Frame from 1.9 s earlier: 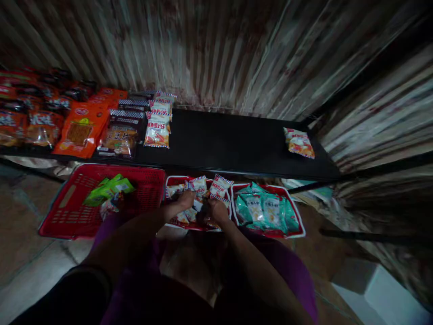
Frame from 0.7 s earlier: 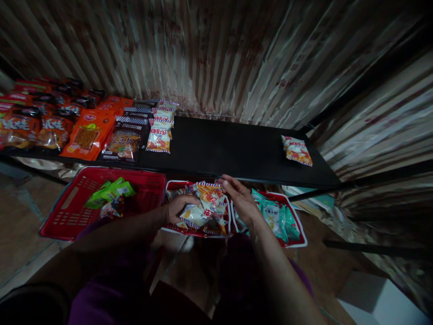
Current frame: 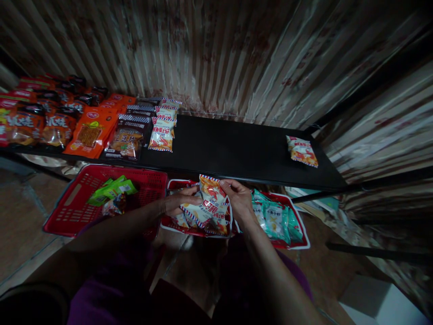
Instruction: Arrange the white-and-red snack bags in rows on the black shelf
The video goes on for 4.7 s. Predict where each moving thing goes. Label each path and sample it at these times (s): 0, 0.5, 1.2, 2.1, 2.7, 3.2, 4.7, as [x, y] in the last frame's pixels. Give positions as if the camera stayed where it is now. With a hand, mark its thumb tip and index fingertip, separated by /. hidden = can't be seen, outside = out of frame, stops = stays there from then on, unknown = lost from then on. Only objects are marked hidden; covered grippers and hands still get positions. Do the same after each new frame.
white-and-red snack bag: [206, 201] [215, 192] [211, 194] [205, 183] [199, 195] [204, 195] [201, 176]
left hand: [202, 202]/[210, 191] [200, 196]/[207, 188] [200, 196]/[204, 189] [190, 171]/[191, 173] [193, 178]/[194, 175] [197, 177]/[197, 181] [195, 174]/[197, 174]
right hand: [221, 181]/[221, 183] [232, 176]/[233, 179] [227, 178]/[227, 179] [227, 186]/[230, 188] [225, 184]/[221, 177] [217, 178]/[216, 179] [211, 182]/[209, 179]

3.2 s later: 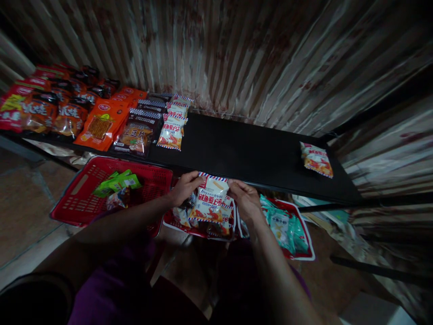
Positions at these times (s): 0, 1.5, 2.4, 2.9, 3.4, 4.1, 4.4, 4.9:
white-and-red snack bag: [212, 198] [210, 177] [219, 175] [212, 167] [214, 168] [206, 176] [208, 174] [218, 193]
left hand: [206, 179]/[206, 182] [205, 175]/[206, 175] [210, 182]/[209, 183] [206, 176]/[203, 178] [203, 178]/[197, 161] [202, 173]/[207, 168] [209, 187]/[211, 175] [215, 203]/[220, 191]
right hand: [228, 181]/[226, 182] [221, 185]/[218, 181] [223, 182]/[222, 177] [220, 185]/[221, 178] [222, 182]/[220, 178] [206, 201]/[209, 185] [220, 195]/[217, 189] [237, 177]/[234, 179]

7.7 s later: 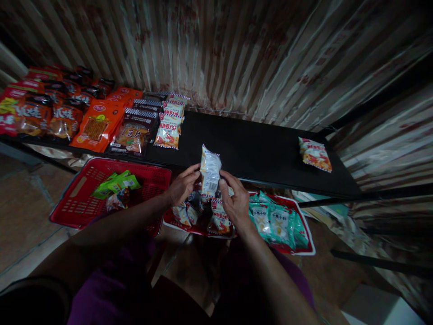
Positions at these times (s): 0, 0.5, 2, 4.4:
white-and-red snack bag: [210, 172] [209, 167] [192, 152] [166, 131]
left hand: [201, 173]/[205, 166] [202, 176]/[204, 163] [183, 161]/[181, 153] [167, 144]/[156, 125]
right hand: [222, 183]/[218, 171] [208, 193]/[214, 169] [193, 171]/[196, 162] [183, 126]/[178, 127]

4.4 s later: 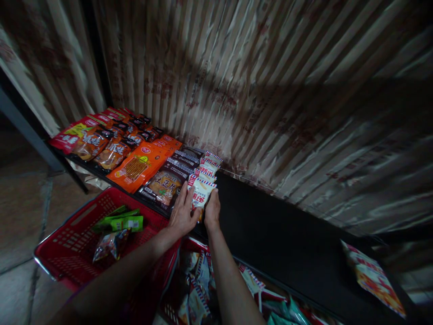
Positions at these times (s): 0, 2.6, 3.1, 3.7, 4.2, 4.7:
white-and-red snack bag: [200, 193] [196, 201] stops
white-and-red snack bag: hidden [229, 297] [253, 307] [250, 309] [249, 313] [243, 291]
left hand: [197, 208]/[193, 186] [220, 262]/[223, 260] [244, 297]/[241, 284] [242, 309]/[239, 286] [252, 313]/[246, 292] [247, 291]/[240, 277]
right hand: [216, 192]/[208, 187] [238, 294]/[237, 281] [274, 303]/[266, 284] [272, 285]/[271, 288] [261, 279]/[259, 279] [269, 282]/[262, 275]

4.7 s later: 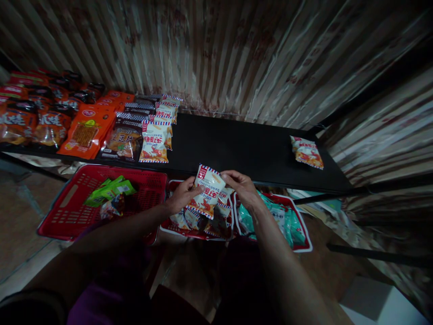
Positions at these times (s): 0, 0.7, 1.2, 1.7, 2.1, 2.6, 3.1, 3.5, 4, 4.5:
white-and-red snack bag: [206, 190] [210, 183] [205, 157] [207, 155] [208, 154] [212, 158] [210, 156] [210, 162] [210, 170] [215, 179]
left hand: [206, 188]/[205, 184] [206, 182]/[207, 175] [203, 156]/[201, 153] [200, 163]/[196, 153] [202, 165]/[195, 154] [204, 169]/[199, 152] [207, 173]/[204, 153] [203, 167]/[208, 159] [205, 180]/[209, 169] [209, 192]/[215, 179]
right hand: [223, 176]/[221, 176] [232, 165]/[227, 163] [217, 173]/[215, 165] [213, 170]/[215, 165] [216, 170]/[216, 164] [220, 166]/[221, 160] [221, 169]/[220, 160] [225, 175]/[215, 165] [238, 164]/[236, 159] [233, 163]/[232, 167]

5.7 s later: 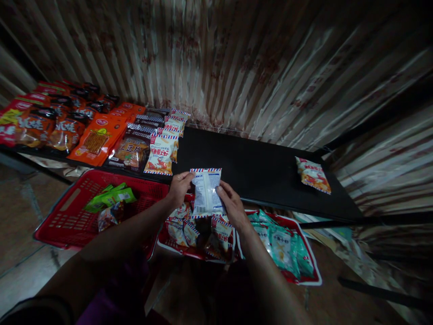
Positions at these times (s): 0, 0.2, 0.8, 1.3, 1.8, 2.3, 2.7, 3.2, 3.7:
white-and-red snack bag: [206, 191] [207, 188] [215, 182] [214, 180] [215, 180] [219, 175] [226, 173] [223, 176] [213, 172]
left hand: [197, 173]/[197, 179] [197, 171]/[198, 176] [211, 188]/[209, 177] [210, 188]/[207, 174] [206, 184]/[206, 172] [207, 185]/[213, 172] [212, 195]/[220, 180] [205, 185]/[204, 170] [202, 183]/[201, 170]
right hand: [218, 188]/[215, 181] [215, 190]/[215, 178] [222, 184]/[226, 175] [223, 187]/[224, 180] [228, 187]/[224, 178] [225, 191]/[226, 176] [219, 189]/[224, 175] [225, 183]/[224, 176] [219, 180]/[221, 171]

